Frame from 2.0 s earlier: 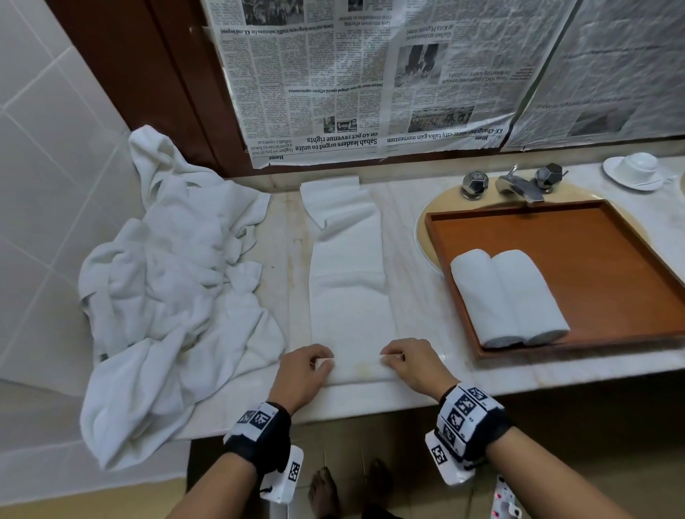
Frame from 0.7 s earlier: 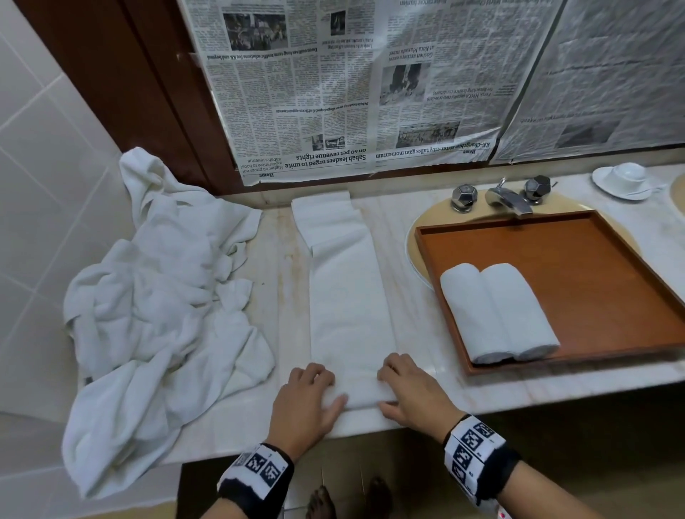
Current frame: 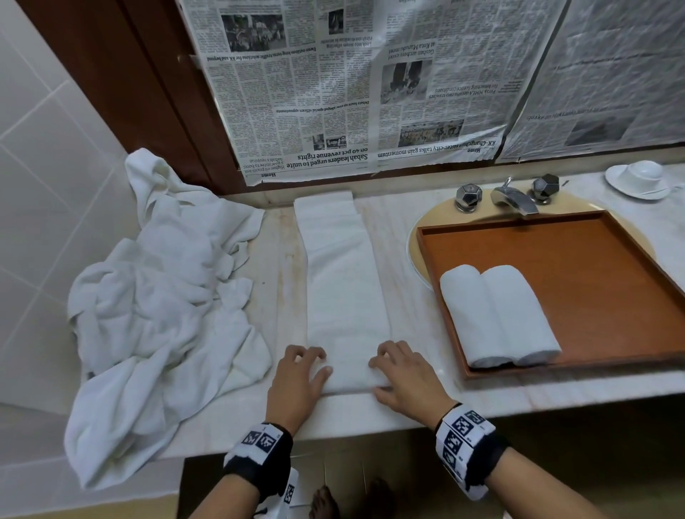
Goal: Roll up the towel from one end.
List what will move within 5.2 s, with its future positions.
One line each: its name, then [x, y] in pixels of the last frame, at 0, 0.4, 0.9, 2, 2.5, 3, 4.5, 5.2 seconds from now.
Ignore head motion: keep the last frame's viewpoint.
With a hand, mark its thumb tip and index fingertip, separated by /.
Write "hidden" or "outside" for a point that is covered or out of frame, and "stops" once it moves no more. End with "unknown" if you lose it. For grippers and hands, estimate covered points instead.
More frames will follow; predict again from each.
white hand towel: [345, 294] [341, 297] [334, 300] [340, 296] [339, 298] [340, 299] [349, 326] [348, 335]
left hand: [329, 367]/[325, 361] [335, 381]/[332, 367] [323, 368]/[324, 359] [337, 379]/[333, 351] [340, 366]/[336, 343] [343, 359]/[339, 337] [350, 376]/[343, 351] [352, 377]/[344, 355]
right hand: [376, 392]/[374, 370] [377, 370]/[372, 352] [361, 381]/[360, 366] [368, 348]/[377, 362] [351, 354]/[353, 345] [349, 361]/[352, 335] [360, 365]/[362, 348] [370, 399]/[369, 362]

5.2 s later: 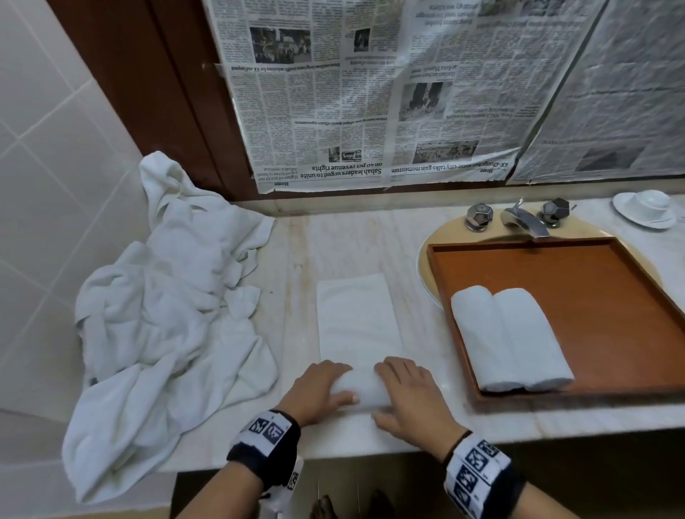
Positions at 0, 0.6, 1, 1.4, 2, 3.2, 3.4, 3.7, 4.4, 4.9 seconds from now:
white hand towel: [358, 351] [363, 361] [366, 362] [361, 367] [363, 375] [363, 379] [366, 376] [362, 368] [361, 387] [392, 374]
left hand: [362, 396]/[353, 372] [362, 405]/[362, 377] [358, 401]/[352, 363] [359, 408]/[351, 359] [358, 410]/[351, 364] [364, 391]/[344, 356] [364, 400]/[346, 354] [361, 382]/[348, 341] [362, 397]/[347, 376] [381, 364]/[382, 347]
right hand: [379, 419]/[378, 380] [379, 423]/[379, 384] [371, 395]/[373, 367] [374, 395]/[369, 362] [369, 404]/[372, 373] [372, 411]/[380, 366] [370, 377]/[375, 357] [374, 393]/[380, 343] [373, 414]/[383, 377] [399, 398]/[408, 369]

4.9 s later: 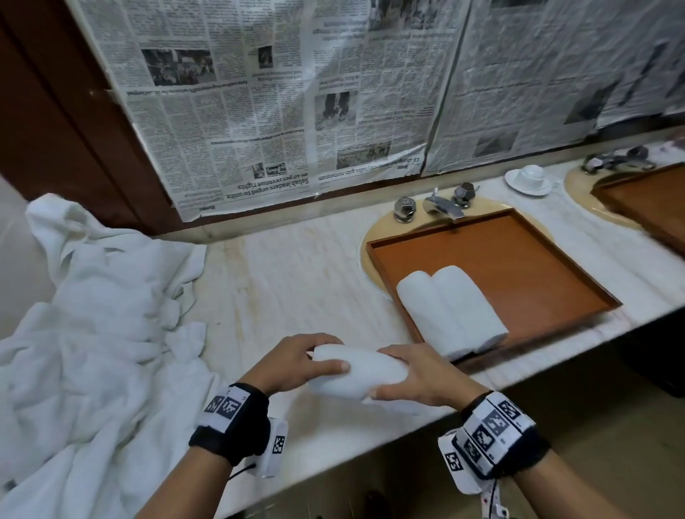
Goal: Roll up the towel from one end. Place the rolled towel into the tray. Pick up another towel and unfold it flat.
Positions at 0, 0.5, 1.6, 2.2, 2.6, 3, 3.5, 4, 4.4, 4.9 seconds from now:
white hand towel: [361, 371] [441, 316] [496, 294] [497, 299] [493, 296] [497, 284] [496, 297] stops
white hand towel: [70, 375] [70, 375] [70, 375] [70, 375] [70, 375] [70, 375] [70, 375] [70, 375] [70, 375] [105, 363]
left hand: [347, 365]/[345, 349] [431, 321]/[433, 285] [492, 277]/[496, 257] [485, 275]/[490, 257] [485, 275]/[487, 261] [470, 266]/[462, 249] [332, 326]/[315, 303] [193, 388]/[169, 361] [134, 375]/[108, 351] [95, 369]/[62, 354]
right hand: [372, 393]/[373, 363] [458, 333]/[458, 310] [507, 292]/[510, 300] [512, 297]/[509, 299] [501, 300]/[513, 281] [499, 284]/[509, 260] [371, 318]/[377, 281] [241, 368]/[246, 318] [186, 353]/[186, 311] [129, 358]/[142, 343]

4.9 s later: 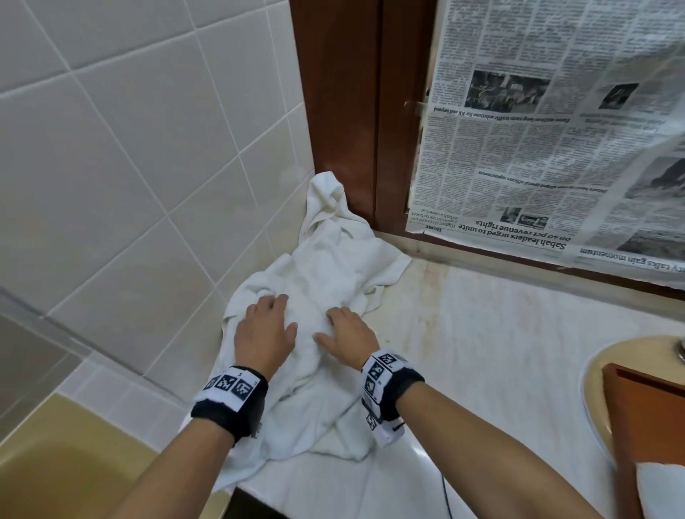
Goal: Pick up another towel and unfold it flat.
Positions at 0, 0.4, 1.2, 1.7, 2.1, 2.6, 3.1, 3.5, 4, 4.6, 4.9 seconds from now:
white hand towel: [303, 332] [316, 335] [362, 403] [461, 470] outside [464, 462] [480, 479] [461, 459] [459, 470] outside outside
left hand: [294, 328]/[282, 302] [304, 316]/[321, 303] [336, 363]/[341, 340] [415, 367]/[407, 366] [437, 359]/[427, 345] outside [448, 517]/[444, 518] [395, 403]/[395, 386] [417, 436]/[422, 434] [447, 411]/[451, 381] [395, 403]/[404, 381]
right hand: [317, 334]/[329, 325] [340, 327]/[340, 329] [427, 295]/[428, 305] [629, 281]/[620, 284] [678, 403]/[681, 383] [522, 512]/[517, 464] [542, 487]/[555, 510] [542, 463]/[555, 491] [483, 475]/[495, 455] outside outside

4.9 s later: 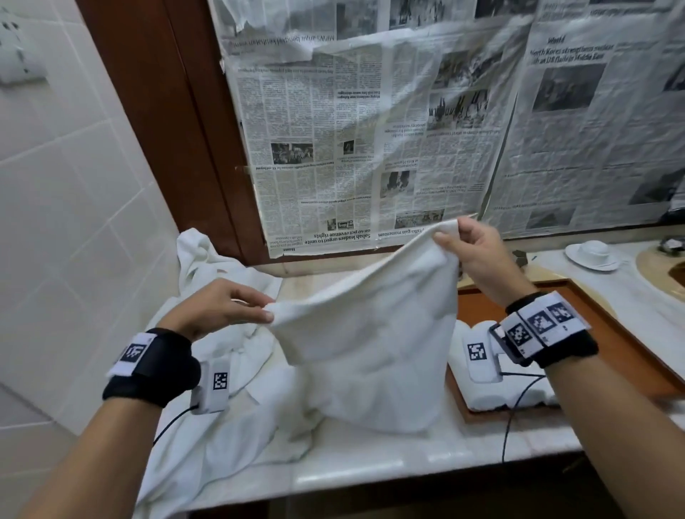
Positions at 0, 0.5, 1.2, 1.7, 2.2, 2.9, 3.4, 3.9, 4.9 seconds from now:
white hand towel: [369, 342] [334, 389] [357, 387] [375, 471] [348, 467] [349, 399] [351, 382] [352, 382] [351, 369]
left hand: [270, 322]/[274, 311] [283, 390]/[280, 400] [339, 377]/[338, 380] [350, 471]/[346, 474] [283, 428]/[275, 431] [237, 309]/[232, 315] [244, 273]/[238, 279] [254, 277]/[251, 281] [287, 269]/[285, 269]
right hand: [439, 237]/[436, 240] [374, 376]/[375, 373] [370, 376]/[373, 378] [385, 453]/[389, 452] [408, 403]/[426, 422] [435, 288]/[438, 301] [439, 260]/[439, 272] [433, 258]/[429, 267] [388, 264]/[395, 267]

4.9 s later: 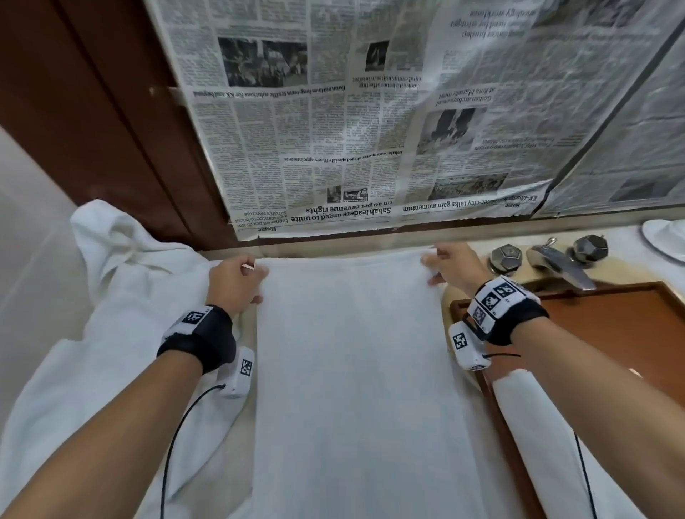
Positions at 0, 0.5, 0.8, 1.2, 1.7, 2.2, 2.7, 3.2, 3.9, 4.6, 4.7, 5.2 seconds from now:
white hand towel: [355, 385] [349, 369] [351, 373] [355, 406] stops
crumpled white towel: outside outside outside outside outside outside outside outside outside [124, 515] [128, 511] outside
left hand: [264, 267]/[261, 268] [272, 266]/[267, 270] [275, 270]/[264, 269] [330, 357]/[318, 339] [298, 369]/[284, 344] [304, 402]/[287, 376] [280, 455]/[263, 409] [261, 497]/[242, 451] outside/[243, 482] [110, 494]/[114, 455] [117, 500]/[125, 455] outside/[231, 469]
right hand: [419, 261]/[431, 266] [401, 255]/[410, 261] [398, 254]/[403, 257] [360, 342]/[363, 317] [407, 347]/[410, 321] [392, 354]/[395, 331] [419, 425]/[420, 382] [372, 466]/[374, 416] outside/[308, 466] outside/[298, 465] outside/[298, 465] [328, 514]/[344, 449]

